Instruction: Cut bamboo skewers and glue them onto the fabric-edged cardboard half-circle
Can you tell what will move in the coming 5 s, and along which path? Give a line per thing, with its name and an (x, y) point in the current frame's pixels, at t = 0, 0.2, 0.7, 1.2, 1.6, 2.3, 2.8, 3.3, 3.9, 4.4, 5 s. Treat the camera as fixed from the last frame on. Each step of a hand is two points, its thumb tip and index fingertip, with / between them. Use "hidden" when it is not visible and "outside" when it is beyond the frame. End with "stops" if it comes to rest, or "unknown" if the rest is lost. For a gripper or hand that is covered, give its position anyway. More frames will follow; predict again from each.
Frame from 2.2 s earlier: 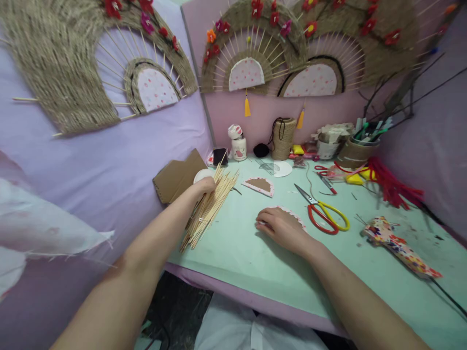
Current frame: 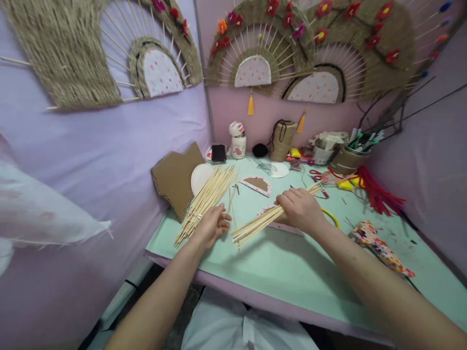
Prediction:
bundle of bamboo skewers: (277, 213) (266, 231) (236, 222) (289, 157) (294, 154) (263, 147) (300, 144) (287, 134) (250, 151) (252, 155) (253, 157)
left hand: (225, 203)/(225, 209) (239, 213)/(234, 210) (249, 200)/(246, 208) (229, 200)/(231, 198) (230, 194)/(227, 197) (225, 160)/(228, 163) (236, 190)/(236, 190) (255, 145)/(255, 146) (250, 177)/(254, 181) (254, 187)/(253, 193) (258, 185)/(256, 196)
right hand: (275, 202)/(279, 206) (270, 212)/(271, 217) (250, 205)/(243, 207) (276, 162)/(270, 172) (278, 163)/(272, 170) (252, 156)/(249, 166) (277, 148)/(277, 158) (271, 140)/(266, 153) (238, 158)/(240, 168) (240, 163)/(242, 167) (243, 164)/(246, 175)

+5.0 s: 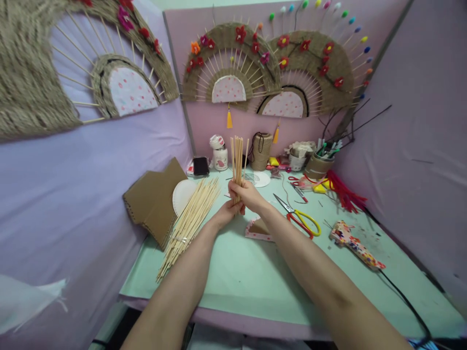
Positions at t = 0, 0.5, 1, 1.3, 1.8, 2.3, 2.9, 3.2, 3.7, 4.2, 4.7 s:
bundle of bamboo skewers: (238, 173) (266, 176) (262, 180) (262, 180) (264, 179) (264, 178) (261, 178) (264, 178) (272, 180) (261, 177) (259, 179)
left hand: (245, 201)/(244, 211) (265, 204)/(260, 213) (265, 203)/(264, 212) (265, 206)/(264, 214) (266, 207)/(265, 214) (266, 209)/(264, 216) (266, 209)/(265, 209) (266, 210)/(265, 213) (272, 213)/(271, 219) (265, 206)/(264, 212) (265, 206)/(263, 209)
right hand: (229, 182)/(233, 193) (255, 190)/(252, 186) (262, 197)/(266, 204) (266, 195)/(267, 203) (266, 195)/(268, 204) (267, 196)/(267, 201) (271, 199)/(269, 194) (273, 195)/(273, 192) (295, 148)/(296, 150) (280, 172)/(280, 176) (272, 190)/(269, 196)

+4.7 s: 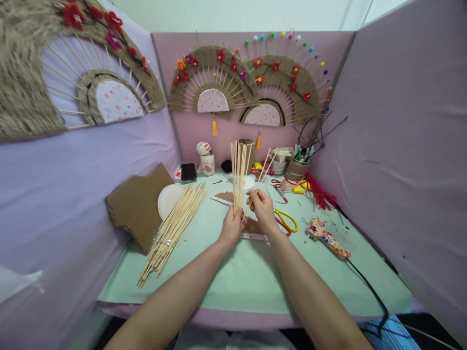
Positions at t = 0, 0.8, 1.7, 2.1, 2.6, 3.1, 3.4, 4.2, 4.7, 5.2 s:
bundle of bamboo skewers: (239, 180) (243, 179) (243, 180) (247, 183) (252, 183) (251, 183) (255, 183) (260, 186) stops
left hand: (244, 205)/(243, 208) (245, 207)/(245, 209) (245, 207)/(246, 213) (244, 207)/(245, 213) (246, 209)/(246, 216) (244, 206)/(247, 214) (246, 208)/(248, 217) stops

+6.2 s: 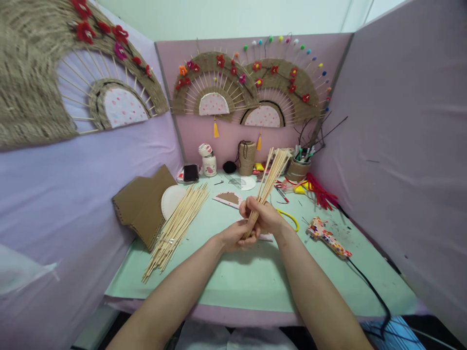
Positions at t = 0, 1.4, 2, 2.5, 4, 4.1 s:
bundle of bamboo skewers: (265, 192) (245, 168) (297, 185) (286, 190) (247, 205) (246, 208)
larger fabric-edged cardboard half-circle: (263, 235) (263, 235) (247, 213) (241, 200) (237, 194) (237, 194)
smaller fabric-edged cardboard half-circle: (228, 198) (228, 198) (228, 198) (227, 187) (226, 183) (226, 183)
floral-patterned glue gun: (328, 238) (328, 238) (328, 238) (328, 238) (337, 239) (343, 239)
left hand: (254, 217)/(258, 234) (232, 213)/(232, 202) (245, 223)/(246, 209) (239, 207)/(237, 196) (231, 220)/(227, 224) (229, 221)/(226, 225)
right hand: (247, 197)/(246, 212) (238, 173)/(237, 178) (290, 180)/(287, 187) (279, 183)/(279, 189) (344, 246)/(345, 242) (353, 249)/(354, 245)

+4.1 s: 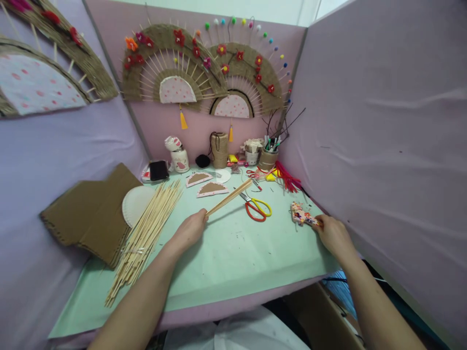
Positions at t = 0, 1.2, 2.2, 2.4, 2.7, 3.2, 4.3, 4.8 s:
bundle of bamboo skewers: (223, 202) (237, 219) (233, 225) (232, 222) (232, 224) (234, 225) (234, 223) (233, 221)
scissors with red and yellow handles: (254, 206) (255, 189) stops
left hand: (206, 218)/(203, 223) (217, 225)/(217, 222) (235, 249)/(223, 221) (235, 245)/(223, 219) (232, 245)/(218, 218) (233, 245)/(219, 218) (224, 234)/(217, 214) (223, 230)/(219, 214)
right hand: (314, 224)/(314, 221) (255, 198)/(253, 196) (237, 247)/(237, 218) (236, 245)/(237, 217) (237, 240)/(238, 212) (236, 241)/(237, 214) (235, 234)/(232, 214) (234, 230)/(231, 212)

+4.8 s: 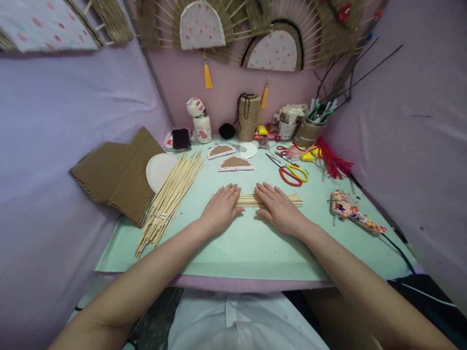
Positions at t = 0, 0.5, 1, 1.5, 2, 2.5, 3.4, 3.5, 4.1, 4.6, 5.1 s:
clear plastic ruler: (239, 148) (239, 148) (239, 148) (239, 148) (239, 146) (239, 145) (238, 146) (239, 146) (230, 140) (201, 191) (207, 192)
left hand: (244, 209)/(240, 191) (251, 225)/(241, 193) (250, 224)/(240, 193) (234, 207)/(224, 183) (236, 148)/(240, 143) (240, 144)/(241, 139) (240, 147)/(240, 142) (241, 146)/(240, 141) (223, 143)/(223, 143) (201, 196)/(201, 199) (207, 196)/(208, 199)
right hand: (256, 210)/(254, 190) (250, 223)/(252, 193) (247, 218)/(248, 193) (244, 220)/(248, 193) (243, 223)/(246, 193) (243, 223)/(245, 193) (245, 216)/(247, 191) unknown

